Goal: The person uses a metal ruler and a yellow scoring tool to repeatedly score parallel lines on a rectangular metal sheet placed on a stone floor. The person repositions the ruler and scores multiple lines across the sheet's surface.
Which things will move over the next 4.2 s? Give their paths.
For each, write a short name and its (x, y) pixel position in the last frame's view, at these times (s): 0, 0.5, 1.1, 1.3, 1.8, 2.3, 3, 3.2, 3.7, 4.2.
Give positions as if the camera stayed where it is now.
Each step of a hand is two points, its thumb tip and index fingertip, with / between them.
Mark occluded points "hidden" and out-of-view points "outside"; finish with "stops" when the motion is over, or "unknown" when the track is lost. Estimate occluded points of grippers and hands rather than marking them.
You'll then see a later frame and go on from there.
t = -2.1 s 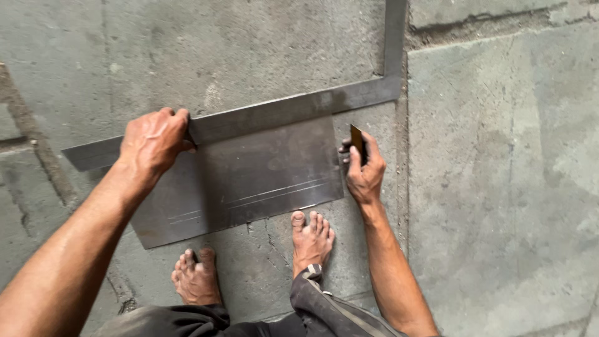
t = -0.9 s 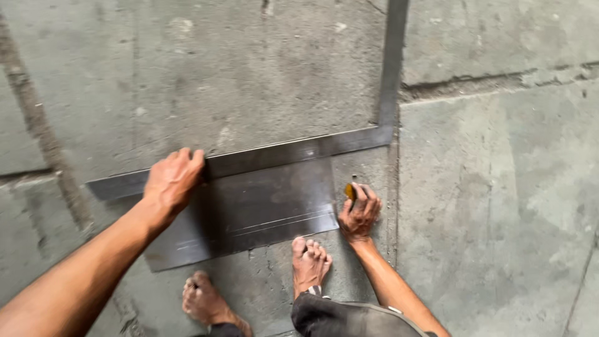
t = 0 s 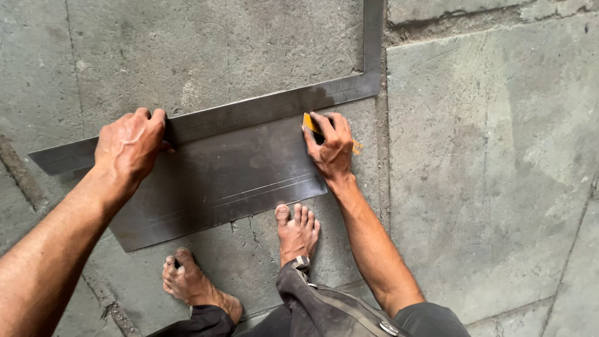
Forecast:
L-shaped steel square ruler: (245, 114) (247, 115) (248, 116) (243, 112) (247, 109) (243, 110) (246, 112) (249, 111) (255, 119) (171, 127)
yellow scoring knife: (320, 129) (323, 132) (323, 135) (321, 131) (284, 185) (308, 129) (305, 139) (306, 133) (356, 100) (311, 89)
left hand: (171, 150)/(152, 127) (171, 150)/(153, 127) (171, 149)/(154, 126) (171, 147)/(153, 124) (170, 145)/(155, 121) (172, 143)/(155, 121) (168, 139)/(154, 118) (175, 142)/(158, 123) (162, 132)/(165, 120) (95, 161)/(72, 148)
right hand: (306, 127)/(314, 113) (306, 126)/(314, 112) (307, 129)/(315, 115) (307, 125)/(314, 112) (268, 190)/(273, 179) (293, 126)/(300, 113) (287, 136)/(293, 118) (292, 128)/(300, 114) (321, 107)/(343, 90) (315, 96)/(305, 84)

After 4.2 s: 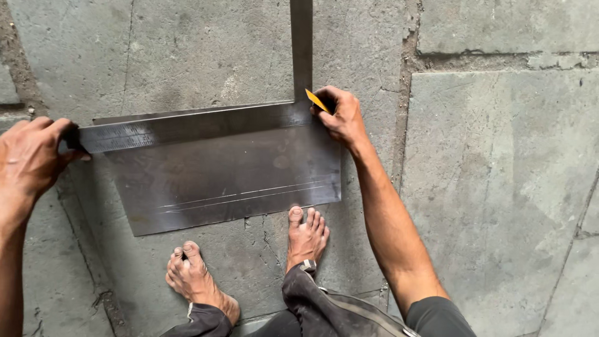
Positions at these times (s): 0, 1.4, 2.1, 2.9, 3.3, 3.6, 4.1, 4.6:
L-shaped steel square ruler: (178, 127) (219, 100) (211, 100) (207, 104) (208, 111) (203, 115) stops
yellow scoring knife: (320, 103) (297, 175) (190, 141) (189, 143) (203, 154) (188, 181) (169, 158) (191, 193)
left hand: (86, 156)/(63, 140) (124, 132)/(116, 109) (118, 115)/(122, 105) (124, 119)/(128, 105) (124, 126)/(124, 112) (129, 136)/(127, 113) stops
right hand: (323, 110)/(314, 98) (306, 183)/(270, 169) (177, 142)/(178, 127) (176, 143)/(176, 129) (189, 169)/(195, 166) (176, 184)/(179, 172) (157, 160)/(156, 144) (174, 205)/(185, 186)

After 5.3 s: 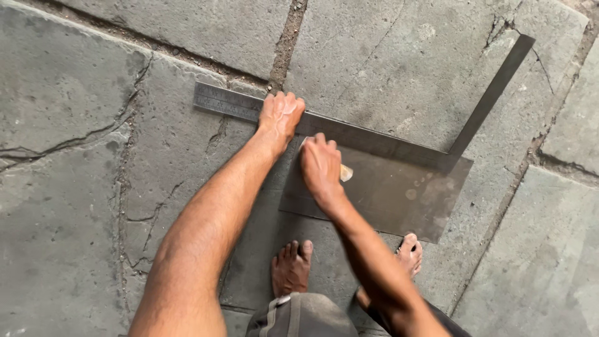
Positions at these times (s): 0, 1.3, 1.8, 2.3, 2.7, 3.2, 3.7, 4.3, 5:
L-shaped steel square ruler: (353, 138) (341, 148) (332, 152) (334, 153) (337, 154) (337, 159) stops
yellow scoring knife: (318, 155) (433, 177) (438, 192) (412, 197) (418, 200) (414, 206) (412, 202) (399, 220) (407, 201)
left hand: (283, 128)/(291, 109) (287, 144)/(285, 123) (289, 150)/(283, 130) (292, 151)/(286, 131) (294, 153)/(290, 129) (291, 156)/(291, 131) (293, 156)/(290, 131) (292, 156)/(294, 131) (294, 157)/(296, 132)
right hand: (303, 149)/(307, 150) (423, 180)/(432, 170) (439, 194)/(439, 182) (403, 191)/(412, 187) (409, 194)/(419, 188) (408, 200)/(416, 195) (405, 193)/(413, 189) (394, 211)/(397, 205) (399, 194)/(407, 188)

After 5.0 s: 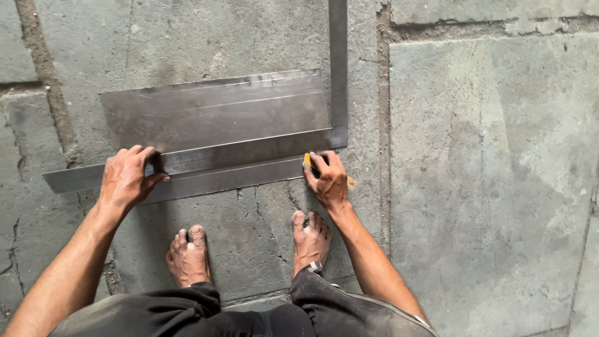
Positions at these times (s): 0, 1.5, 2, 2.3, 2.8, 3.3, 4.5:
L-shaped steel square ruler: (232, 154) (190, 144) (194, 146) (196, 147) (228, 143) (223, 136) (211, 141)
yellow scoring knife: (317, 167) (327, 123) (325, 123) (326, 121) (312, 193) (215, 166) (203, 167)
left hand: (168, 178)/(156, 153) (133, 168)/(122, 148) (134, 173)/(122, 149) (138, 173)/(124, 150) (152, 162)/(145, 143) (157, 154)/(154, 117) (160, 158)/(161, 122)
right hand: (305, 163)/(311, 152) (322, 126)/(323, 116) (316, 128)/(319, 122) (318, 124)/(318, 115) (310, 209)/(286, 203) (204, 169)/(199, 157) (195, 168)/(195, 154)

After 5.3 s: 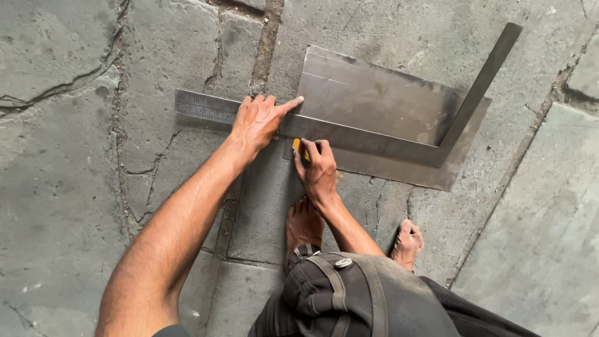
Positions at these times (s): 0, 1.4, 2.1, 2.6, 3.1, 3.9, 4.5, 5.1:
L-shaped steel square ruler: (339, 136) (342, 139) (336, 137) (370, 147) (375, 146) (380, 147) (375, 145) (373, 145)
yellow scoring knife: (306, 153) (368, 182) (435, 158) (441, 176) stops
left hand: (276, 126)/(300, 94) (272, 122)/(302, 100) (271, 137)/(271, 108) (296, 148)/(300, 118) (301, 148)/(301, 119) (311, 148)/(317, 117) (301, 144)/(305, 113) (299, 144)/(305, 113)
right hand: (297, 150)/(304, 136) (351, 196)/(351, 193) (425, 157)/(429, 149) (437, 173)/(444, 161) stops

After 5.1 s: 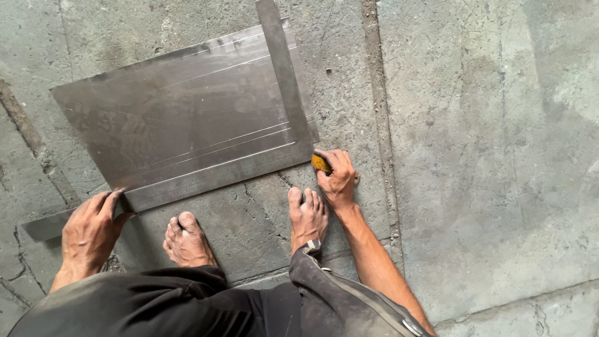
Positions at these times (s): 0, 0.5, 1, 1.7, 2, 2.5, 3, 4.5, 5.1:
L-shaped steel square ruler: (202, 181) (201, 181) (197, 178) (193, 182) (193, 179) (189, 179) (202, 183) (194, 184) (194, 186)
yellow scoring knife: (324, 165) (325, 166) (345, 110) (290, 49) (318, 173) (298, 79) (326, 158) (315, 163) (328, 159)
left hand: (131, 216)/(117, 188) (150, 170)/(163, 144) (296, 128)/(272, 56) (291, 132)/(270, 65) (292, 132)/(270, 65) (290, 134)/(269, 66) (296, 177)/(288, 133) (286, 177)/(281, 134) (284, 150)/(271, 101)
right hand: (323, 168)/(319, 151) (327, 168)/(322, 150) (345, 120)/(347, 104) (293, 53)/(291, 35) (322, 176)/(312, 147) (298, 93)/(295, 73) (326, 163)/(329, 148) (314, 171)/(315, 157) (323, 167)/(321, 155)

